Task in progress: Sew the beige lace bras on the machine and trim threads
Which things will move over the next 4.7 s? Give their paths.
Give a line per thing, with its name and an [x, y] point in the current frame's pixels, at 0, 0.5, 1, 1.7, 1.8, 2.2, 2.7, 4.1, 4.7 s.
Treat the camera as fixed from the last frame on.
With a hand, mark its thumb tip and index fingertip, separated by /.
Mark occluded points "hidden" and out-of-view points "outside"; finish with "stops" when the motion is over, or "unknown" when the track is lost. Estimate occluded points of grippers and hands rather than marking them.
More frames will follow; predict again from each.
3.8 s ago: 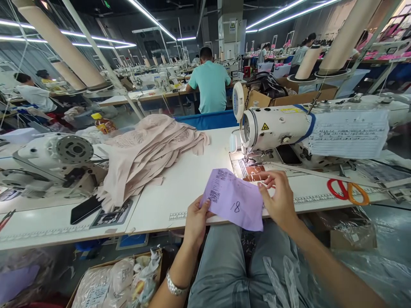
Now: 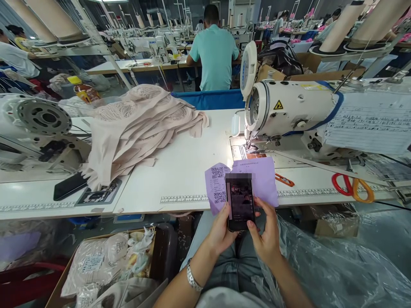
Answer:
black smartphone: [240, 202] [240, 202] [240, 203] [226, 211] [221, 215] [215, 231] [217, 228] [235, 210] [236, 211]
left hand: [231, 203]/[246, 200] [238, 207]/[243, 199] [226, 201]/[240, 199] [208, 205]/[236, 199] [203, 209]/[231, 200] [193, 223]/[227, 208] [195, 221]/[226, 206] [222, 205]/[230, 197] [228, 213]/[234, 199]
right hand: [250, 218]/[256, 198] [251, 218]/[258, 198] [246, 224]/[243, 191] [246, 202]/[236, 191] [247, 202]/[233, 194] [243, 203]/[230, 194] [243, 203]/[230, 194] [244, 203]/[246, 182] [247, 202]/[247, 182]

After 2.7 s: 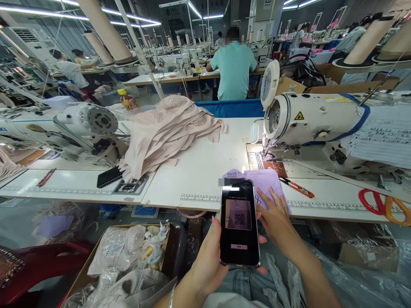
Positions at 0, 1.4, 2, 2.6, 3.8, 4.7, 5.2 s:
black smartphone: [239, 222] [250, 214] stops
left hand: [218, 215]/[245, 206] [238, 207]/[245, 202] [244, 215]/[249, 204] [252, 237]/[251, 204] [250, 235]/[251, 207] [250, 231]/[250, 206] [238, 210]/[250, 206]
right hand: [258, 208]/[246, 198] [260, 208]/[263, 188] [263, 207]/[264, 188] [262, 207]/[263, 188] [255, 212]/[264, 186] [259, 202]/[262, 189] [264, 203]/[261, 190]

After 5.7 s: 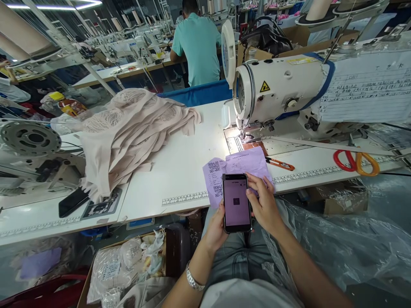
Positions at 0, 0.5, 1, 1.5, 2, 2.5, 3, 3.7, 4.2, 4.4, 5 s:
purple paper ticket: [239, 167] [239, 167] [239, 167] [239, 167] [239, 167] [239, 167] [239, 167] [233, 179] [234, 179] [239, 178] [241, 180]
black smartphone: [236, 203] [237, 203] [236, 203] [237, 203] [237, 202] [237, 202] [238, 205] [285, 125] [282, 127] [285, 123] [285, 123]
left hand: [223, 202]/[237, 194] [223, 202]/[237, 195] [223, 202]/[236, 196] [222, 203]/[235, 195] [222, 202]/[236, 197] [222, 203]/[235, 197] [227, 205]/[236, 198] [222, 200]/[238, 188] [229, 204]/[240, 189] [229, 204]/[241, 191] [241, 218]/[253, 212]
right hand: [247, 188]/[243, 176] [248, 188]/[243, 176] [249, 183]/[245, 179] [250, 186]/[248, 175] [242, 212]/[253, 191] [246, 229]/[235, 205] [228, 227]/[252, 195] [279, 136]/[298, 119] [273, 135]/[281, 127] [264, 177]/[268, 165] [277, 196]/[279, 188]

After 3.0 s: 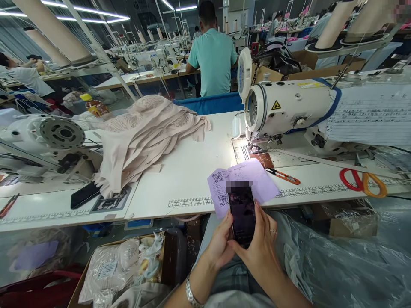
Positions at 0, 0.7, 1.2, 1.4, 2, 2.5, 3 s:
purple paper ticket: [244, 180] [240, 187] [241, 188] [246, 187] [248, 189] hidden hidden
black smartphone: [242, 214] [292, 140] [289, 141] [293, 139] stops
left hand: [233, 212]/[241, 206] [229, 207]/[245, 196] [235, 211]/[246, 198] [235, 211]/[247, 200] [246, 227]/[258, 222] [293, 255]/[288, 257] [305, 246]/[291, 250]
right hand: [232, 235]/[259, 205] [286, 150]/[305, 135] [280, 148]/[288, 142] [270, 188]/[274, 177] [283, 209]/[285, 201] unknown

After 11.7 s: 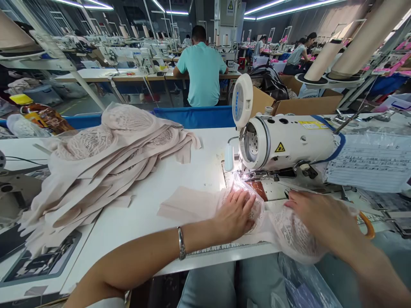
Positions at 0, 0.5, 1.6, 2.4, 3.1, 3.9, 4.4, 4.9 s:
beige lace bra: [266, 221] [258, 219] [263, 224] [258, 223] [259, 225] [258, 223] [253, 219] [249, 218]
left hand: [254, 222]/[253, 197] [242, 200]/[242, 195] [244, 202]/[243, 190] [246, 200]/[245, 188] [244, 201]/[244, 186] [242, 202]/[244, 193] [236, 198]/[243, 195] [243, 205]/[240, 200]
right hand: [287, 202]/[294, 209] [252, 193]/[258, 195] [247, 190]/[255, 197] [250, 187]/[248, 191] [252, 193]/[243, 184] [251, 190]/[247, 189] [250, 188]/[242, 186] [251, 198]/[255, 203]

